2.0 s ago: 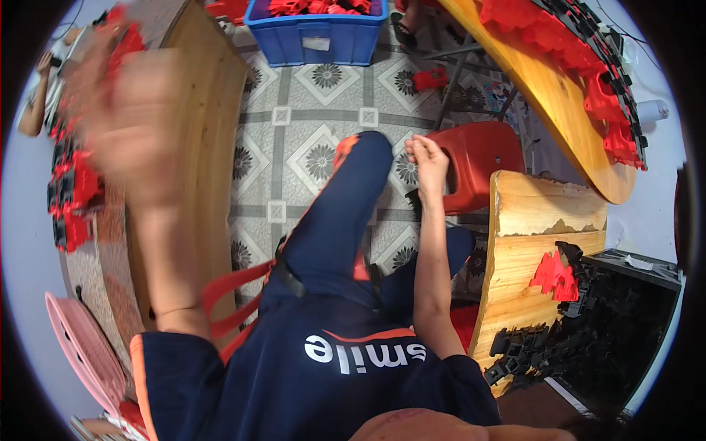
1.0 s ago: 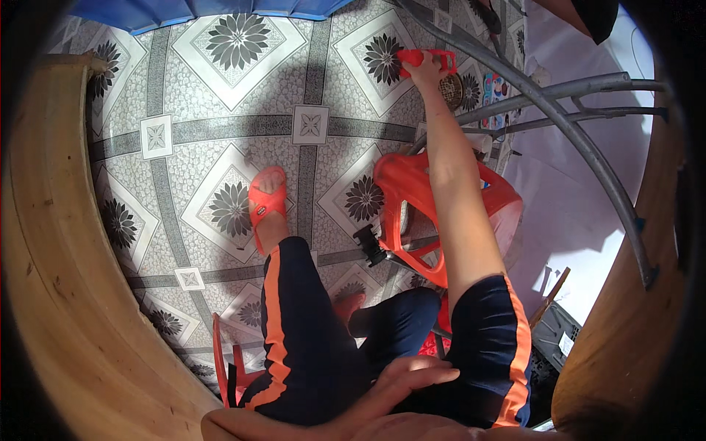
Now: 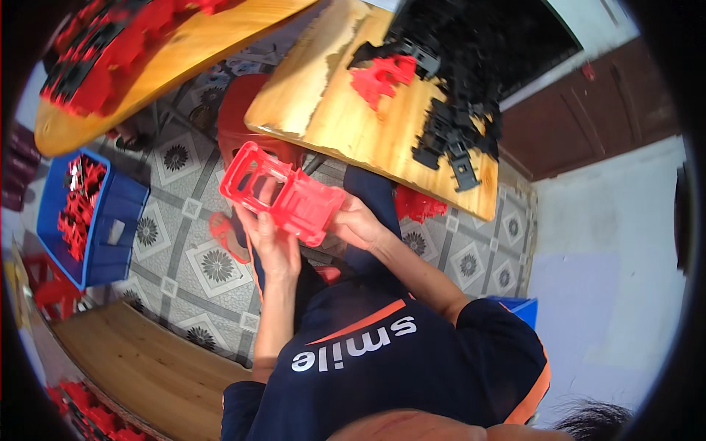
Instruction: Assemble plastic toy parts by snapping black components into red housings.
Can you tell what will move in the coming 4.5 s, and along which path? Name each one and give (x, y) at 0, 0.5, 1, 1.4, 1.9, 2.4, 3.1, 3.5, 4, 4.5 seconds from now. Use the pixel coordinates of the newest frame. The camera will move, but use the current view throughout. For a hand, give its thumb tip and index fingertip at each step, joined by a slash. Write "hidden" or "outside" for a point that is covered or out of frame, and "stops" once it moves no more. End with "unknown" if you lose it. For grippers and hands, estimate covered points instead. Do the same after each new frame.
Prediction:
red plastic toy housing: (284, 194) (353, 174) (370, 145) (350, 144) (343, 152) (350, 142) (270, 124) hidden (45, 357) hidden
black plastic chassis plate: hidden hidden (470, 95) (377, 138) (359, 142) (350, 145) (284, 129) hidden hidden hidden
left hand: (258, 213)/(239, 183) (330, 173)/(325, 153) (365, 149)/(329, 120) (362, 149)/(308, 123) (364, 151)/(309, 121) (326, 109)/(333, 106) (309, 162)/(215, 129) unknown
right hand: (328, 207)/(314, 191) (473, 104)/(477, 95) (466, 88)/(466, 79) (391, 152)/(404, 147) (373, 161)/(389, 155) (379, 126)/(372, 101) (298, 133)/(283, 112) (268, 186)/(255, 178) (332, 208)/(325, 198) (373, 99)/(385, 89)

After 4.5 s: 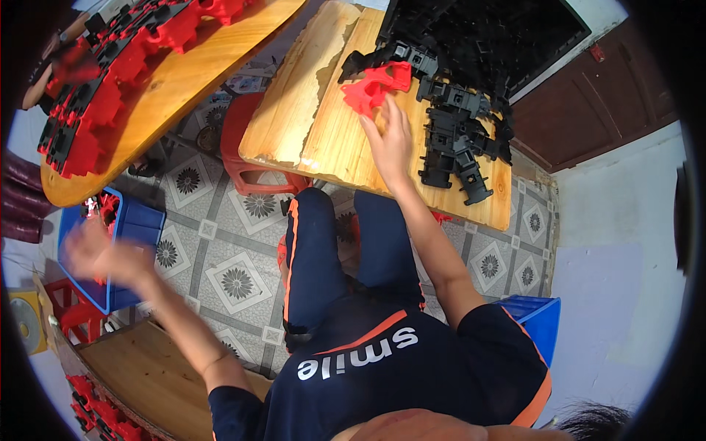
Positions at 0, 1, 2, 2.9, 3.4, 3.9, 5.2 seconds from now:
red plastic toy housing: (376, 87) (339, 148) (285, 184) (298, 198) (284, 191) hidden hidden
black plastic chassis plate: (362, 63) (340, 90) (366, 102) (306, 189) (282, 195) (92, 431) hidden
left hand: (93, 225)/(78, 227) (336, 165)/(314, 139) (252, 193)/(265, 173) (299, 195)/(266, 163) (269, 183)/(232, 162) unknown
right hand: (365, 116)/(377, 102) (342, 75)/(344, 77) (379, 109)/(376, 97) (324, 215)/(321, 195) (307, 163)/(293, 132) (224, 263)/(192, 214) (425, 159)/(432, 146)

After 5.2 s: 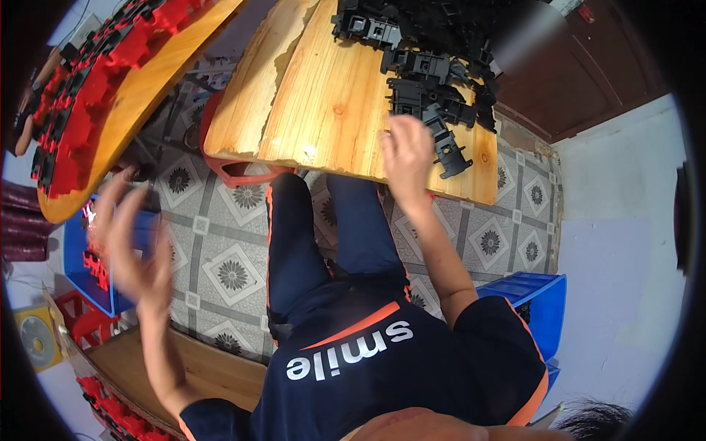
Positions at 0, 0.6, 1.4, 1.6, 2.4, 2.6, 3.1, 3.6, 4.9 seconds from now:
stack of red toy housings: hidden hidden (428, 129) (419, 130) (479, 170) (529, 192) (512, 177) (312, 180) (288, 100)
black plastic chassis plate: hidden (370, 104) (370, 104) (370, 104) (370, 104) (359, 94) (284, 28) stops
left hand: (155, 213)/(139, 179) (331, 108)/(300, 85) (288, 105)/(251, 90) (291, 111)/(252, 95) (417, 191)/(417, 144) (437, 163)/(447, 132) (452, 238)/(473, 232) (217, 215)/(237, 188) (353, 148)/(331, 113)
right hand: (385, 133)/(389, 119) (519, 192)/(522, 190) (429, 125)/(452, 122) (421, 122)/(439, 115) (492, 157)/(516, 157) (549, 184)/(573, 192) (569, 163)/(582, 158) (442, 103)/(442, 92) (412, 176)/(402, 154)

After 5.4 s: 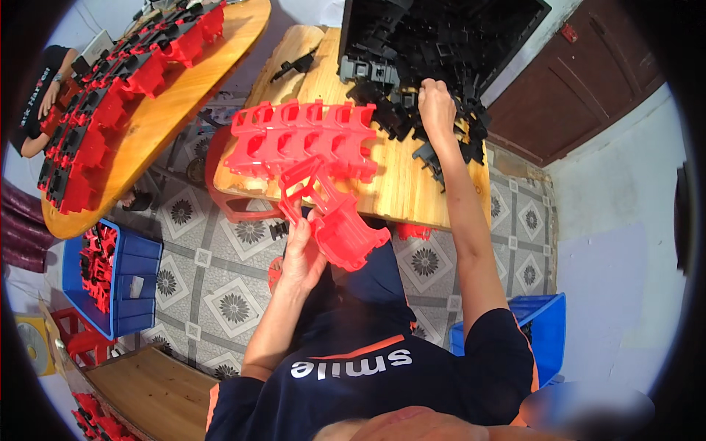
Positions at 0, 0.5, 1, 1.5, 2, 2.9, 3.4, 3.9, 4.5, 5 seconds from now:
red plastic toy housing: (334, 215) (346, 221) (353, 223) (347, 216) (345, 230) (315, 209) (181, 203) (59, 176) (60, 238) (57, 237)
black plastic chassis plate: hidden hidden hidden (437, 174) (351, 198) (311, 211) (185, 198) (48, 172) (51, 248) (52, 250)
left hand: (297, 220)/(305, 190) (316, 222)/(323, 200) (328, 222)/(328, 198) (317, 212)/(321, 193) (320, 217)/(319, 190) (293, 195)/(281, 180) (203, 212)/(134, 210) (42, 166)/(49, 163) (44, 260)/(51, 242) (45, 262)/(49, 242)
right hand: (419, 88)/(426, 85) (437, 97)/(443, 90) (443, 126)/(439, 119) (437, 151)/(436, 143) (372, 205)/(389, 214) (335, 199)/(326, 161) (255, 216)/(252, 145) (330, 172)/(322, 159) (91, 200)/(66, 161) (85, 165)/(69, 115)

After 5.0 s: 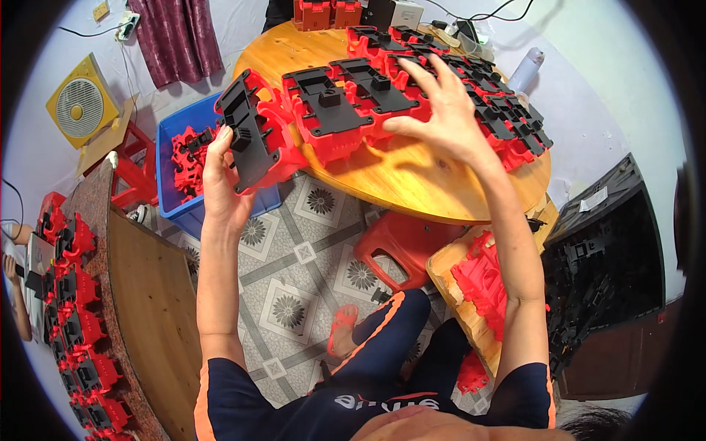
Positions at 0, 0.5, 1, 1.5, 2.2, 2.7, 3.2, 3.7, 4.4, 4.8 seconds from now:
red plastic toy housing: (268, 132) (281, 141) (276, 116) (245, 63) hidden hidden hidden hidden hidden hidden
black plastic chassis plate: (246, 132) (270, 143) (270, 111) (240, 48) hidden hidden hidden hidden hidden hidden
red and black assembled toy: (327, 112) (327, 112) (327, 112) (327, 112) (327, 112) (279, 49) (314, 48) stops
red and black assembled toy: (377, 95) (377, 95) (361, 73) (354, 71) (352, 68) (356, 71) (365, 67) (385, 70) stops
red and black assembled toy: (419, 86) (413, 80) hidden hidden hidden (401, 65) stops
red and black assembled toy: (471, 120) (471, 120) (471, 120) (471, 120) (471, 120) (471, 120) (460, 104) (370, 107) (339, 88) (339, 88)
red and black assembled toy: (515, 141) (515, 141) (515, 141) (515, 141) (515, 141) (515, 141) (515, 141) (515, 141) (483, 147) (444, 137)
red and black assembled toy: hidden hidden hidden hidden hidden (534, 131) (534, 131) (534, 131) (534, 131) (514, 142)
left hand: (223, 130)/(249, 119) (253, 139)/(251, 123) (260, 100)/(240, 93) (239, 40)/(227, 45) (272, 128)/(258, 62) (295, 60)/(279, 37) (374, 89)/(363, 52) (321, 84)/(280, 72) (500, 198)/(503, 135) (454, 167)/(468, 122)
right hand: (385, 130)/(406, 62) (399, 130)/(409, 86) (371, 99)/(386, 65) (336, 118)/(336, 61) (351, 94)/(353, 62) (384, 192)/(381, 158) (460, 136)/(476, 106) (378, 141)/(387, 103) (504, 147)/(511, 134) (521, 156)/(539, 134)

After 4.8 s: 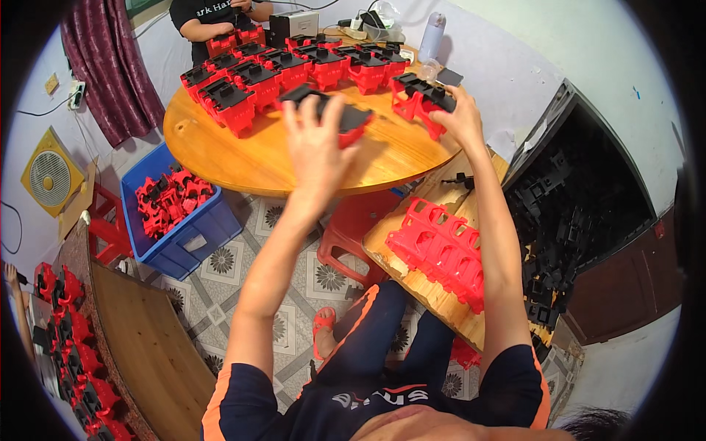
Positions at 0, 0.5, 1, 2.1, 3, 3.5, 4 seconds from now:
stack of red toy housings: (439, 249) (439, 249) (450, 247) (462, 241) stops
red and black assembled toy: (329, 117) (303, 97) hidden hidden hidden hidden hidden
red and black assembled toy: (422, 103) (370, 96) hidden hidden hidden hidden hidden
red plastic toy housing: hidden hidden (487, 274) (488, 352) (466, 336) (474, 344) (475, 344)
black plastic chassis plate: hidden hidden hidden (529, 270) (493, 330) (491, 337) (477, 345)
left hand: (352, 142)/(344, 96) (320, 109)/(287, 69) (470, 300)/(489, 269) (495, 364)/(501, 317) (467, 295)/(470, 292) (485, 318)/(484, 296) (487, 306)/(486, 296)
right hand: (433, 113)/(449, 87) (358, 126)/(382, 89) (475, 279)/(494, 262) (535, 261)/(538, 248) (481, 349)/(496, 352) (504, 326)/(514, 317) (497, 310)/(490, 293)

